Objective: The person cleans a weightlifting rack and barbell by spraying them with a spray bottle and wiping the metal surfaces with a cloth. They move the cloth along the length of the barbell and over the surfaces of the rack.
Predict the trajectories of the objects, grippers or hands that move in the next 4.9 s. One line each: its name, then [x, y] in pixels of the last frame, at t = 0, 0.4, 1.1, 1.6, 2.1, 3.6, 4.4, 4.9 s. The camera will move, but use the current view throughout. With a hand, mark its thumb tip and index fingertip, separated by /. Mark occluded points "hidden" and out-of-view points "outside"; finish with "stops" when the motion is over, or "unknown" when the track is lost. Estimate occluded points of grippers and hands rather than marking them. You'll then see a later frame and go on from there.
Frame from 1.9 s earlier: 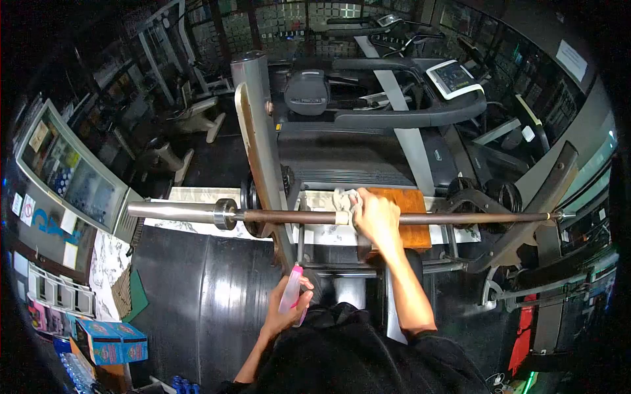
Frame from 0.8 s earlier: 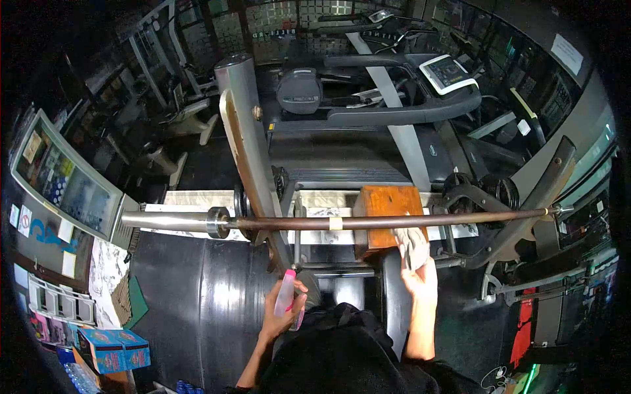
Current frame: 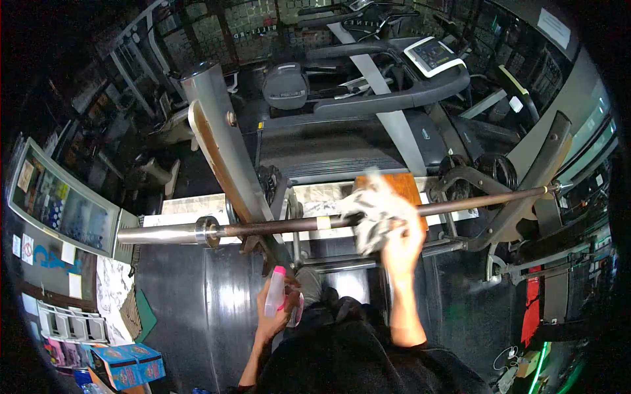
clear spray bottle with pink nozzle: [277, 293] [292, 290] [293, 283] [289, 280] [289, 286] [324, 283] [319, 287] [320, 288]
off-white cleaning cloth: [373, 210] [327, 215] [318, 213] [410, 217] [325, 265] [447, 194] [381, 204] [410, 214]
left hand: [296, 290]/[292, 282] [311, 289]/[306, 278] [312, 280]/[306, 271] [307, 278]/[303, 272] [309, 283]/[304, 276] [346, 288]/[342, 276] [341, 293]/[338, 284] [341, 296]/[342, 283]
right hand: [394, 214]/[392, 197] [344, 219]/[336, 204] [337, 214]/[327, 204] [427, 228]/[420, 217] [340, 256]/[333, 247] [451, 211]/[452, 193] [387, 225]/[377, 217] [420, 219]/[411, 206]

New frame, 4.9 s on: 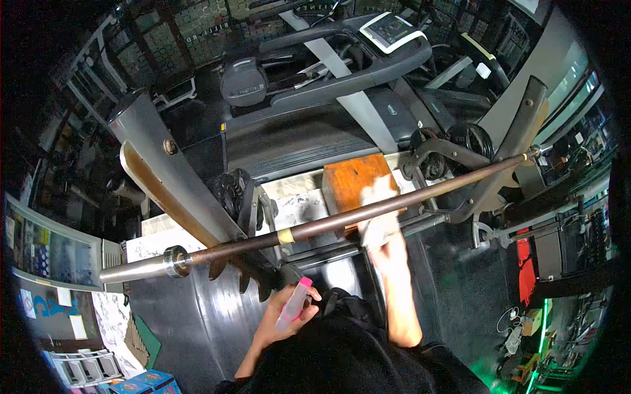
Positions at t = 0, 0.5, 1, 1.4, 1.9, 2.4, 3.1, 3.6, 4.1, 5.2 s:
clear spray bottle with pink nozzle: [294, 303] [306, 301] [297, 314] [281, 327] [254, 324] [261, 331] [275, 310] [291, 296] [296, 319] [296, 332]
off-white cleaning cloth: [379, 209] [400, 192] [395, 189] [236, 279] [312, 281] [324, 293] [343, 281] [291, 249] [265, 279] [259, 242]
left hand: [317, 307]/[316, 294] [324, 304]/[324, 293] [319, 317]/[318, 306] [300, 324]/[296, 313] [269, 320]/[262, 310] [274, 322]/[263, 316] [278, 297]/[273, 301] [292, 285]/[288, 287] [295, 309]/[293, 310] [296, 322]/[294, 323]
right hand: [390, 212]/[379, 200] [409, 216]/[407, 191] [406, 213]/[400, 191] [269, 282]/[245, 264] [325, 268]/[310, 268] [330, 279]/[313, 280] [353, 266]/[333, 266] [291, 235]/[283, 235] [263, 275]/[259, 266] [254, 242]/[253, 232]

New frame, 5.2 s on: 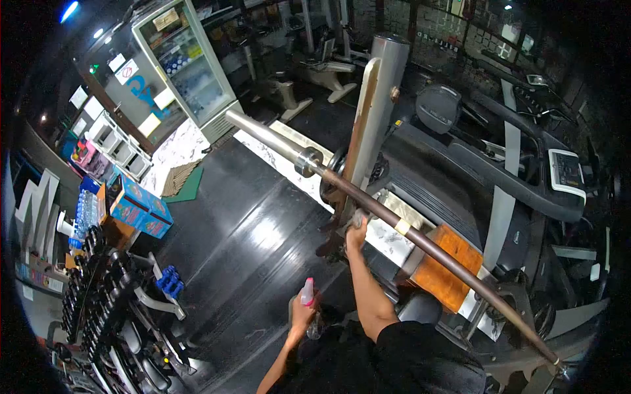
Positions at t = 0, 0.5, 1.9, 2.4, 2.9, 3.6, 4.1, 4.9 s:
clear spray bottle with pink nozzle: [309, 297] [310, 300] [311, 302] [307, 304] [316, 332] [330, 342] [357, 336] [470, 334]
off-white cleaning cloth: [358, 219] [358, 223] [328, 213] [354, 253] [379, 329] [401, 381] [426, 378] [499, 354]
left hand: [318, 292]/[315, 290] [319, 294]/[316, 291] [322, 297]/[319, 296] [322, 300]/[319, 295] [331, 334]/[331, 329] [344, 347]/[345, 342] [373, 340]/[374, 334] [475, 341]/[473, 335]
right hand: [355, 215]/[361, 208] [357, 226]/[359, 212] [340, 224]/[333, 213] [363, 250]/[355, 233] [400, 332]/[385, 316] [416, 385]/[414, 367] [440, 381]/[438, 365] [510, 357]/[504, 342]

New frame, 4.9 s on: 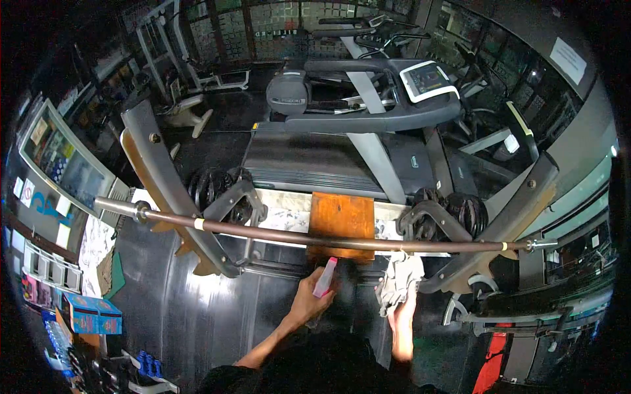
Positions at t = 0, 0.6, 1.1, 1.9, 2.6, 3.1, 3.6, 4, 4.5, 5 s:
clear spray bottle with pink nozzle: [324, 281] [289, 290] [253, 301] [239, 291] [242, 283] [257, 293] [267, 294] [275, 298] [259, 300] [263, 294]
off-white cleaning cloth: [398, 281] [331, 233] [369, 237] [379, 229] [313, 281] [343, 270] [416, 243] [291, 241] [366, 237] [394, 230]
left hand: [335, 285]/[331, 280] [303, 294]/[301, 284] [264, 302]/[263, 297] [253, 293]/[252, 287] [254, 289]/[254, 281] [266, 299]/[267, 290] [275, 301]/[279, 290] [288, 306]/[289, 297] [271, 307]/[272, 297] [279, 302]/[279, 295]
right hand: [414, 279]/[397, 267] [330, 238]/[330, 228] [379, 243]/[377, 229] [381, 233]/[378, 224] [321, 264]/[318, 256] [362, 263]/[348, 250] [387, 239]/[390, 234] [306, 247]/[298, 235] [365, 243]/[362, 230] [408, 241]/[413, 229]

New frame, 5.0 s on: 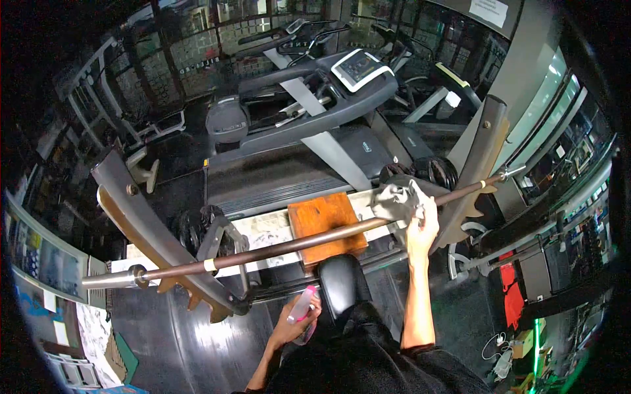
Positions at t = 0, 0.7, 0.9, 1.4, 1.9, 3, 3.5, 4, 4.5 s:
clear spray bottle with pink nozzle: [302, 307] [316, 290] [332, 281] [383, 290] [410, 285] [394, 279] [398, 284] [421, 250] [440, 234]
off-white cleaning cloth: [396, 200] [427, 204] [404, 207] [383, 219] [448, 199] [403, 243] [419, 235] [458, 234] [468, 224]
left hand: [320, 308]/[317, 302] [329, 295]/[328, 284] [344, 282]/[340, 272] [386, 280]/[379, 275] [413, 274]/[409, 272] [400, 268]/[397, 266] [402, 274]/[398, 271] [430, 242]/[421, 228] [447, 233]/[443, 226]
right hand: [412, 204]/[412, 192] [423, 208]/[423, 201] [406, 210]/[402, 204] [399, 229]/[388, 221] [455, 193]/[446, 184] [404, 226]/[395, 224] [426, 217]/[417, 219] [470, 222]/[458, 221] [479, 217]/[469, 213]

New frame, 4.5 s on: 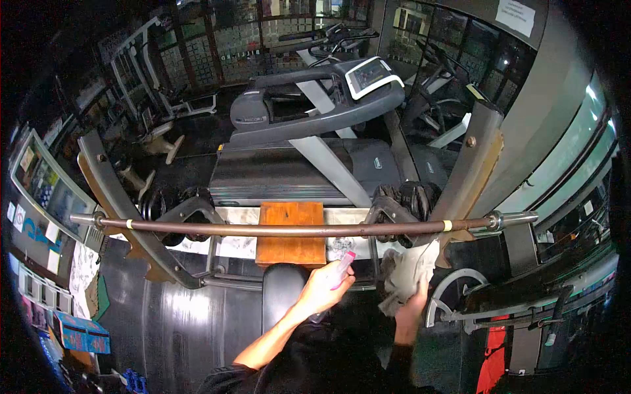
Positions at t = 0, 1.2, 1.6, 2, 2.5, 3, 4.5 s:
clear spray bottle with pink nozzle: [338, 273] [296, 303] [298, 296] [302, 306] [299, 305] [305, 303] [304, 297]
off-white cleaning cloth: [406, 274] [416, 215] [311, 231] [344, 223] [408, 233] stops
left hand: [350, 276]/[348, 265] [313, 303]/[311, 295] [315, 300]/[312, 284] [316, 311]/[316, 296] [315, 311]/[314, 298] [319, 309]/[319, 298] [317, 301]/[318, 290]
right hand: [423, 270]/[415, 260] [427, 227]/[422, 210] [315, 247]/[313, 228] [349, 233]/[354, 208] [425, 219]/[432, 210] [416, 226]/[416, 209] [397, 221]/[395, 220]

